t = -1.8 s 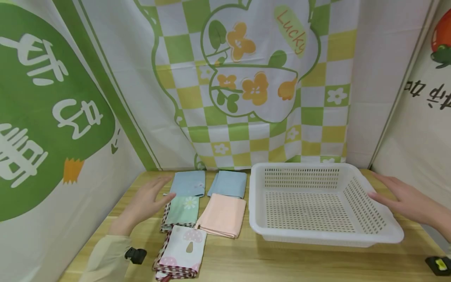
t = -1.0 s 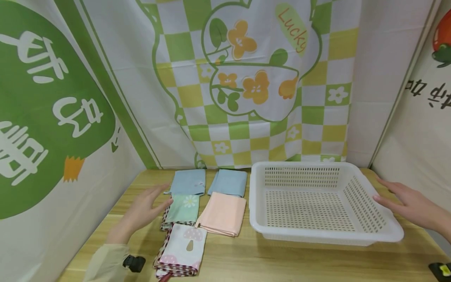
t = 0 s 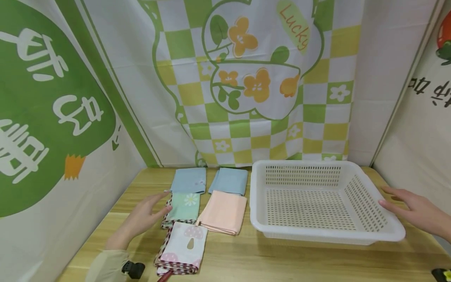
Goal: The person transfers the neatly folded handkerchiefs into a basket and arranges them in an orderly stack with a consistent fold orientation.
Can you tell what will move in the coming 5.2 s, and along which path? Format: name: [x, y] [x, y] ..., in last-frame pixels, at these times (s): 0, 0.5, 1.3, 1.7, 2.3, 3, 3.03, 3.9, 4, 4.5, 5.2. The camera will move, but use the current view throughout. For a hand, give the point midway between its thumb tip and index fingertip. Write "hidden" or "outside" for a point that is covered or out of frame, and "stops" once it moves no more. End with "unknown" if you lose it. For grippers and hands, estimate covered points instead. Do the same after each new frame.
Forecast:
left hand: [166, 198] [167, 200] [166, 206] [167, 207] [166, 209] [169, 214] [169, 214] [168, 214] [168, 214] [169, 215] [171, 218]
right hand: [372, 194] [371, 195] [370, 198] [371, 200] stops

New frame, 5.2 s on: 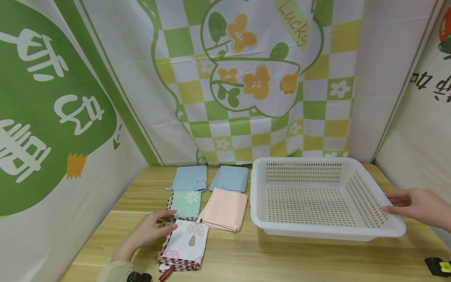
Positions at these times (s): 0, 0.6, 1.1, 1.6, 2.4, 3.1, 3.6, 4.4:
left hand: [173, 216] [170, 221] [170, 224] [169, 225] [171, 227] [172, 227] [170, 228] [170, 231]

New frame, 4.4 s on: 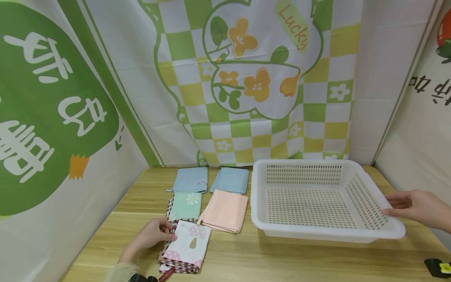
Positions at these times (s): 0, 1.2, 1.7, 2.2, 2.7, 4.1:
left hand: [171, 232] [172, 227] [173, 225] [174, 226] [173, 227] [175, 222]

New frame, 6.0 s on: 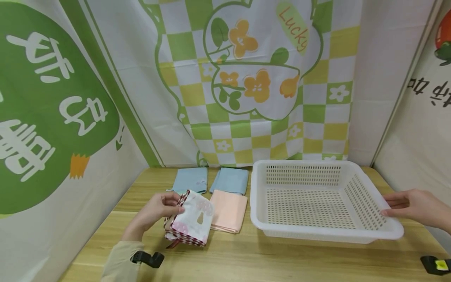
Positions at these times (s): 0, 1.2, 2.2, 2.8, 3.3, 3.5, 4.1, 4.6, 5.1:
white mushroom-print handkerchief with checkered trim: [192, 217] [203, 204] [212, 192] [217, 186] [223, 180] [226, 179] [235, 175] [244, 174] [252, 174]
left hand: [179, 205] [187, 194] [195, 183] [200, 176] [204, 171] [207, 170] [216, 166] [225, 165] [234, 164]

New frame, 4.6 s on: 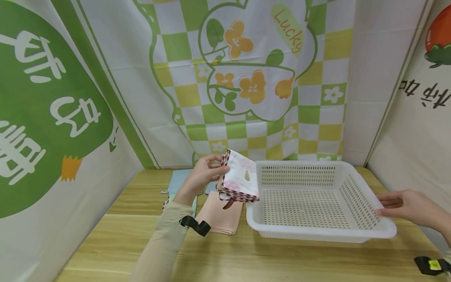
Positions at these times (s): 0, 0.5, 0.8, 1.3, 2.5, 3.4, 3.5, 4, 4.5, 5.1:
white mushroom-print handkerchief with checkered trim: [240, 175] [248, 174] [252, 173] [257, 172] [276, 175] [286, 177] [287, 177] [291, 179] [295, 182] [300, 185]
left hand: [221, 166] [230, 165] [234, 163] [239, 162] [260, 164] [270, 165] [271, 166] [275, 168] [279, 170] [285, 173]

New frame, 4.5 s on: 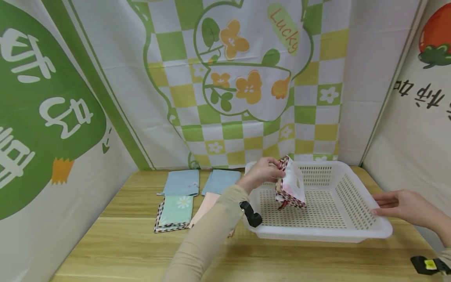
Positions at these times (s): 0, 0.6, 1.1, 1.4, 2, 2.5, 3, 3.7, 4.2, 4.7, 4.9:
white mushroom-print handkerchief with checkered trim: [292, 183] [297, 185] [299, 189] [300, 190] [299, 198] [298, 201] [301, 201] [303, 206] stops
left hand: [276, 171] [282, 173] [284, 176] [286, 178] [284, 184] [281, 187] [281, 188] [279, 187] [274, 181] [270, 178] [267, 177]

